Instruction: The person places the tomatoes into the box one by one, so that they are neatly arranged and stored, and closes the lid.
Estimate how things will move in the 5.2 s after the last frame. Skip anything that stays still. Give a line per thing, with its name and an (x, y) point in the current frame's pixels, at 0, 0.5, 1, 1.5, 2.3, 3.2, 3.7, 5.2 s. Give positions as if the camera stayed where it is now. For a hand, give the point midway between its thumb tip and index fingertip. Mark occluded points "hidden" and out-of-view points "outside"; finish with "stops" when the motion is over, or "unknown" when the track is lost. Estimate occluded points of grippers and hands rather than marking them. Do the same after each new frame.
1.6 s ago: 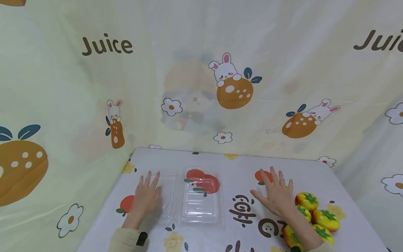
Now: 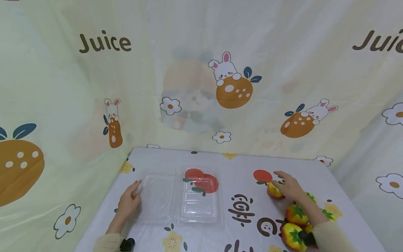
yellow-red toy tomato: (276, 190) (278, 193) (273, 192) (270, 190) (211, 170) (191, 176) stops
right hand: (277, 176) (282, 180) (280, 182) (275, 181) (218, 165) (198, 172) (198, 174) (198, 176)

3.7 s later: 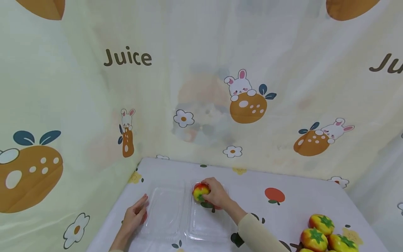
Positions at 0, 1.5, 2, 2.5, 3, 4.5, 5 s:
right hand: (208, 187) (208, 189) (208, 189) (207, 189) (208, 189) (316, 214) unknown

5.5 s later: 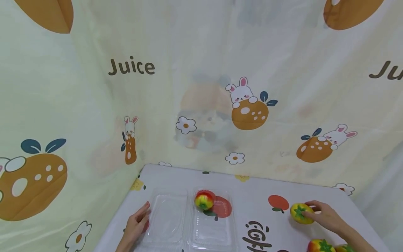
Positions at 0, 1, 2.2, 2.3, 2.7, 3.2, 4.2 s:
yellow-red toy tomato: hidden (216, 211) (204, 215) stops

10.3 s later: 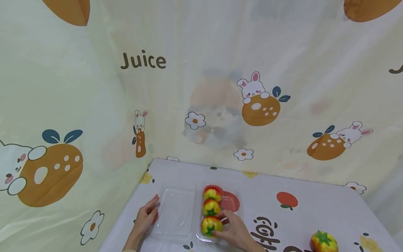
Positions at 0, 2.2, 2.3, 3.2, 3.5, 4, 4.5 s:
yellow-red toy tomato: (324, 242) (321, 242) (312, 237) (237, 198) (232, 201) (230, 205) (229, 203)
right hand: (220, 222) (324, 232) unknown

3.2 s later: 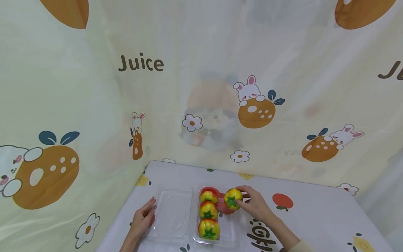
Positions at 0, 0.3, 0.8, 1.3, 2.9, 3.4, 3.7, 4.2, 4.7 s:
yellow-red toy tomato: (233, 199) (229, 202) stops
yellow-red toy tomato: hidden hidden hidden hidden hidden hidden hidden (283, 209) (233, 208)
right hand: (241, 192) (235, 196) (232, 202) (233, 198) unknown

